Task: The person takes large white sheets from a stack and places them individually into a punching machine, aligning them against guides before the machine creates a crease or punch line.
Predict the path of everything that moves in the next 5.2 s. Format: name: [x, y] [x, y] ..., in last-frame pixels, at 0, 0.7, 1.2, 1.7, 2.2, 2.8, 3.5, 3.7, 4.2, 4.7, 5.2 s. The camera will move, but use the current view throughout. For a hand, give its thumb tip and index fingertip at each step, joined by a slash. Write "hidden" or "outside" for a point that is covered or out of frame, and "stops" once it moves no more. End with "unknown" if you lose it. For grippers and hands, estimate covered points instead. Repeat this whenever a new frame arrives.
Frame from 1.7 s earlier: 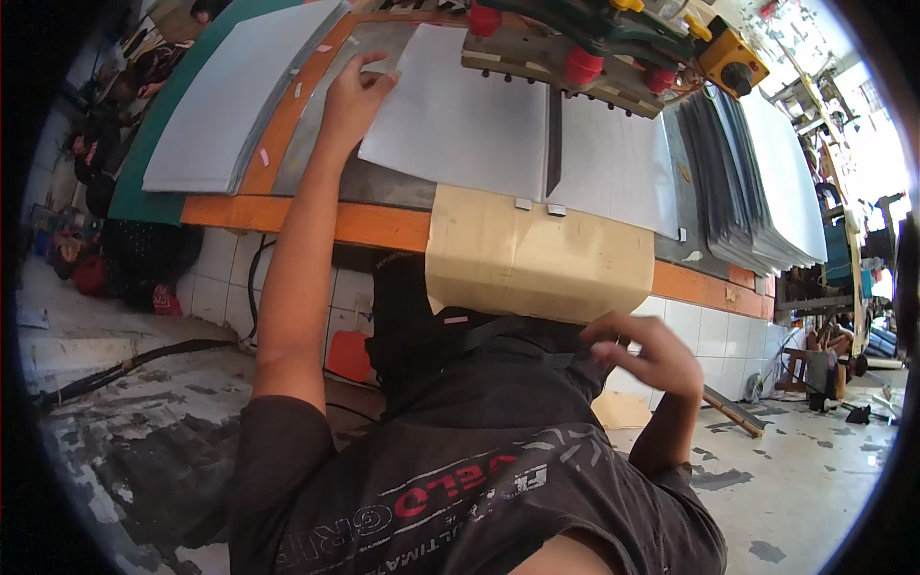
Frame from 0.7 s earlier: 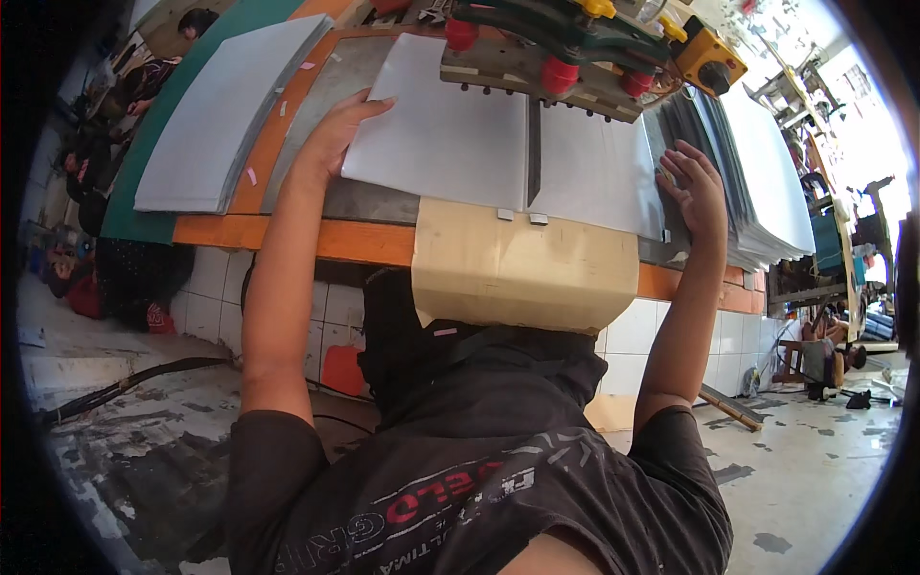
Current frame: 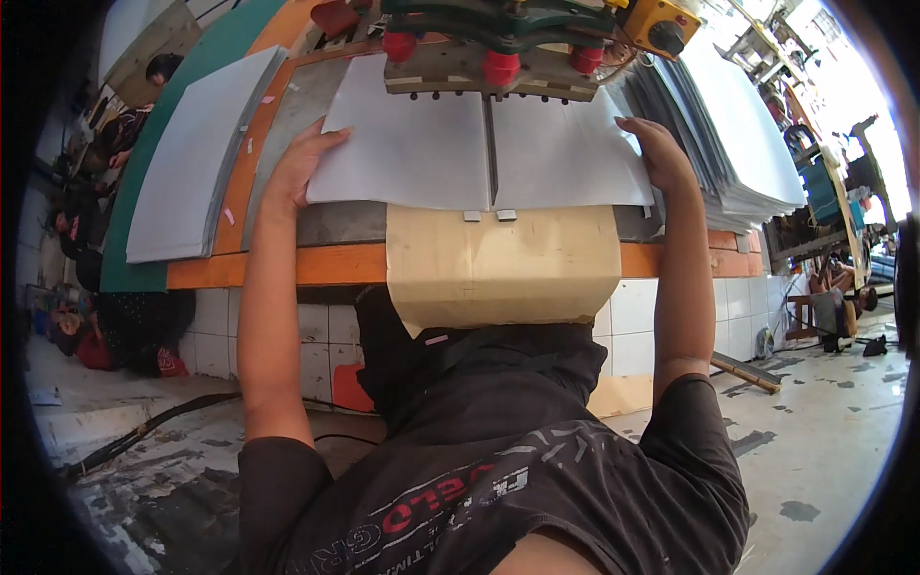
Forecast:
large translucent white sheet set: [489, 138] [490, 138] [491, 136] [491, 132] [493, 130] [506, 161] [621, 273] [673, 266] [602, 274] [652, 264] [796, 242]
left hand: [349, 127]/[352, 111] [350, 128]/[350, 111] [349, 128]/[351, 109] [349, 126]/[350, 108] [348, 126]/[349, 106] [351, 152]/[355, 129] [439, 307]/[452, 271] [527, 332]/[538, 302] [551, 329]/[559, 290] [589, 303]/[595, 247] [583, 329]/[595, 243]
right hand: [621, 118]/[614, 118] [621, 124]/[623, 101] [623, 120]/[621, 100] [623, 116]/[622, 96] [623, 116]/[620, 98] [658, 156]/[653, 131] [771, 285]/[775, 253] [803, 283]/[806, 254] [706, 308]/[697, 266] [682, 337]/[680, 285] [867, 273]/[860, 268]

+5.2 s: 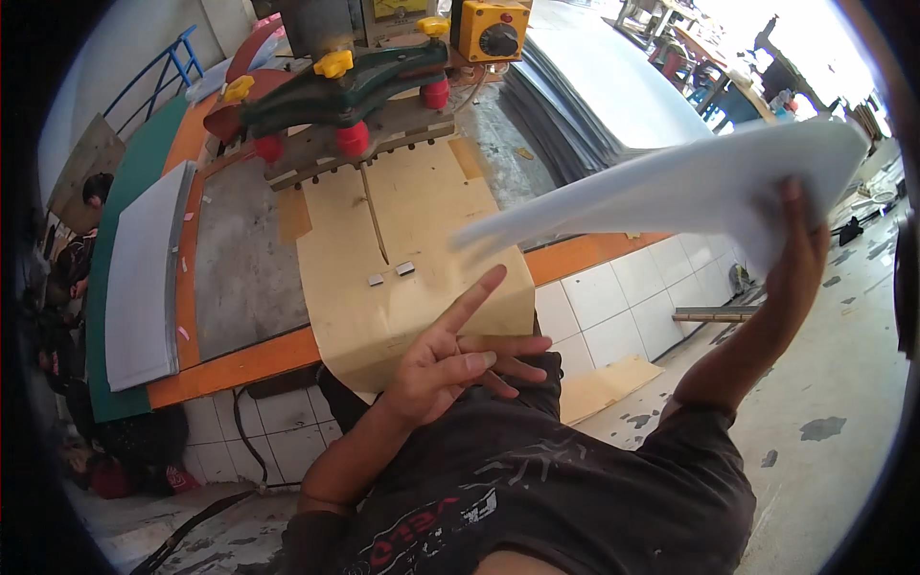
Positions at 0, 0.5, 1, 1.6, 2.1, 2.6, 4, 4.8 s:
large translucent white sheet set: [690, 184] [714, 19] [619, 73] [622, 81] [591, 78] stops
left hand: [486, 355]/[486, 267] [498, 352]/[512, 302] [494, 356]/[515, 324] [508, 367]/[529, 338] [502, 366]/[522, 334] [385, 349]/[404, 324] [99, 339]/[118, 338] [106, 338]/[105, 327]

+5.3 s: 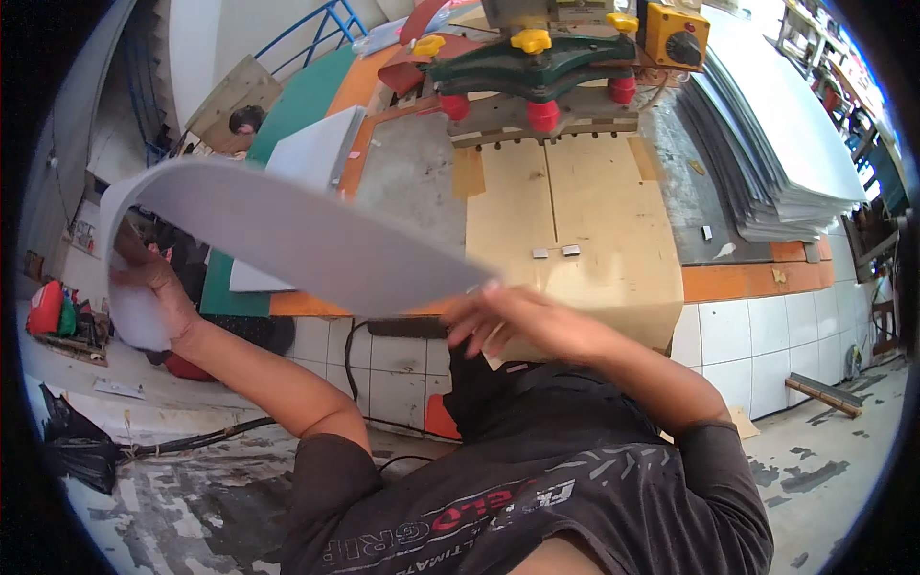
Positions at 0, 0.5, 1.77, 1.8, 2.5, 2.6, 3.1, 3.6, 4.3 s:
large translucent white sheet set: [244, 216] [270, 332] [312, 224] [303, 211] [325, 170] [326, 165] [328, 160] [345, 269] [402, 292]
left hand: [106, 276]/[108, 218] [151, 326]/[144, 278] [249, 309]/[223, 285] [246, 304]/[219, 283] [257, 272]/[250, 257] [263, 272]/[255, 260] [270, 268]/[267, 256] [231, 300]/[228, 297] [280, 277]/[278, 271]
right hand: [485, 274]/[454, 317] [403, 288]/[404, 245] [447, 226]/[418, 183] [447, 217]/[420, 173] [450, 167]/[442, 148] [454, 171]/[448, 155] [464, 187]/[457, 172] [445, 256]/[436, 234] [526, 306]/[516, 287]

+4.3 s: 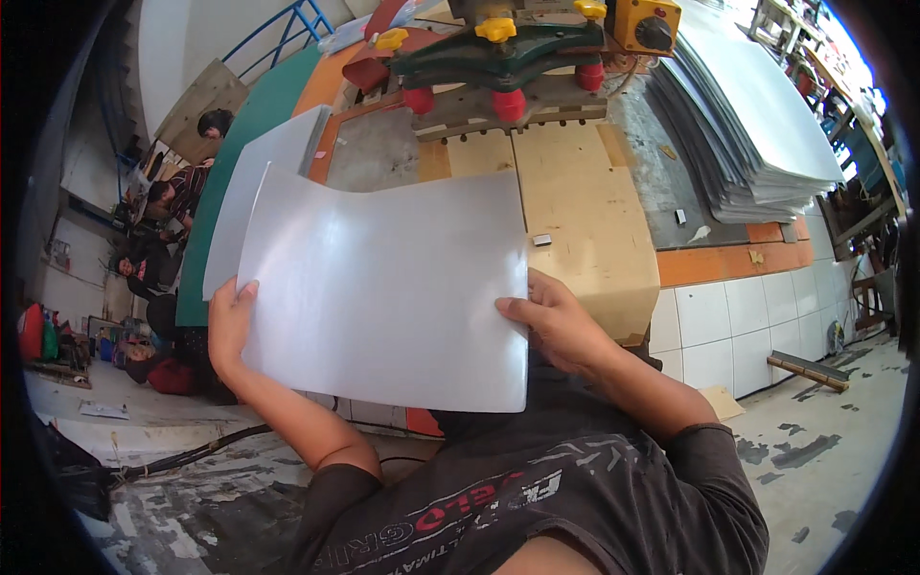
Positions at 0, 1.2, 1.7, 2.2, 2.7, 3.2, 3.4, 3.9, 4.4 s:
large translucent white sheet set: [377, 290] [520, 168] stops
left hand: [254, 281]/[252, 275] [400, 158]/[402, 156] [397, 167]/[394, 167] [396, 163]/[394, 164] [399, 161]/[400, 163] [397, 163]/[399, 164] [397, 162]/[400, 163] [398, 162]/[398, 167] [383, 168]/[378, 166]
right hand: [503, 299]/[491, 279] [650, 139]/[658, 120] [650, 150]/[657, 134] [647, 156]/[656, 134] [655, 152]/[659, 139] [656, 156]/[655, 141] [657, 157]/[657, 142] [664, 231]/[662, 202] [664, 240]/[665, 213]

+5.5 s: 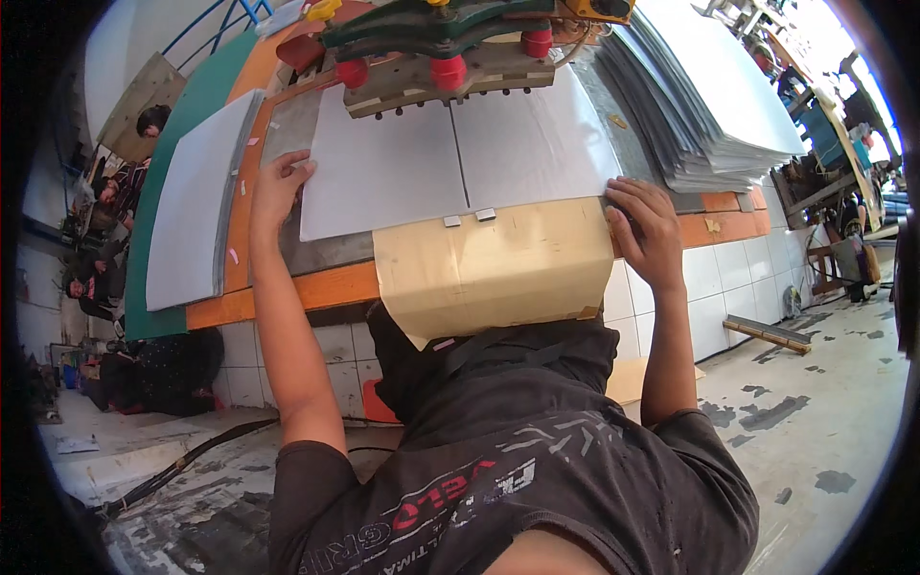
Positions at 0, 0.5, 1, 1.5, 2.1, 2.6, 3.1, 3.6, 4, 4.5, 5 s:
left hand: [313, 161]/[310, 152] [313, 160]/[313, 152] [311, 148]/[305, 145] [318, 148]/[312, 139] [319, 147]/[312, 136] [309, 145]/[302, 136] [219, 155]/[213, 152] [201, 165]/[195, 159] stops
right hand: [614, 207]/[615, 189] [617, 206]/[618, 188] [638, 193]/[634, 178] [652, 181]/[645, 168] [651, 181]/[646, 168] [659, 187]/[652, 173] [565, 330]/[593, 331] [559, 327]/[576, 334] [562, 317]/[574, 327] stops

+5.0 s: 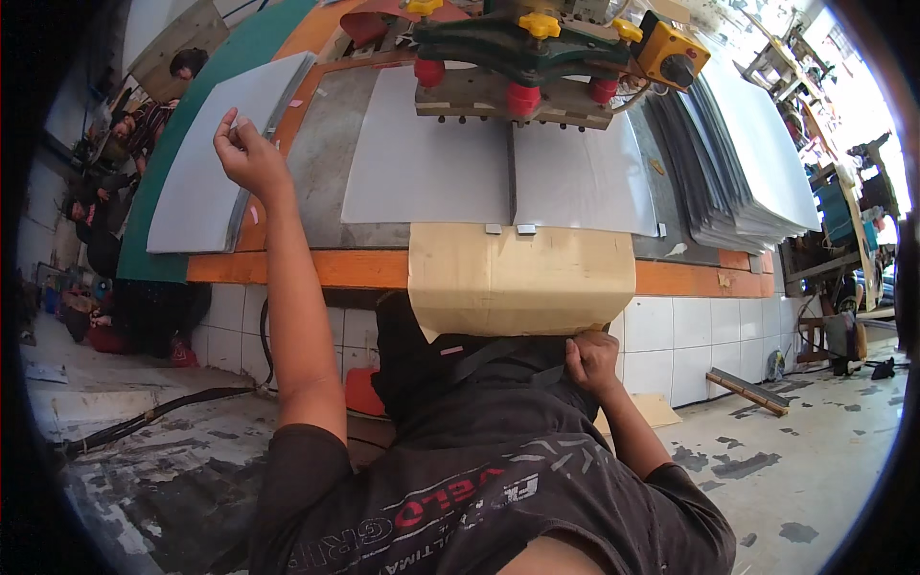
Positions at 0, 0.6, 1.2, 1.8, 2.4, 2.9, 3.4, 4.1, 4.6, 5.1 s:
left hand: [243, 113]/[238, 107] [243, 114]/[236, 106] [243, 115]/[235, 106] [243, 115]/[235, 106] [243, 115]/[234, 106] [241, 116]/[232, 107] [241, 117]/[232, 107] [241, 116]/[233, 106] [358, 113]/[355, 96] [385, 128]/[382, 124]
right hand: [568, 341]/[577, 352] [570, 338]/[581, 353] [569, 339]/[579, 350] [571, 337]/[581, 351] [571, 337]/[581, 351] [568, 338]/[579, 350] [571, 337]/[582, 351] [567, 338]/[577, 349] [570, 324]/[581, 330] [549, 229]/[553, 204]

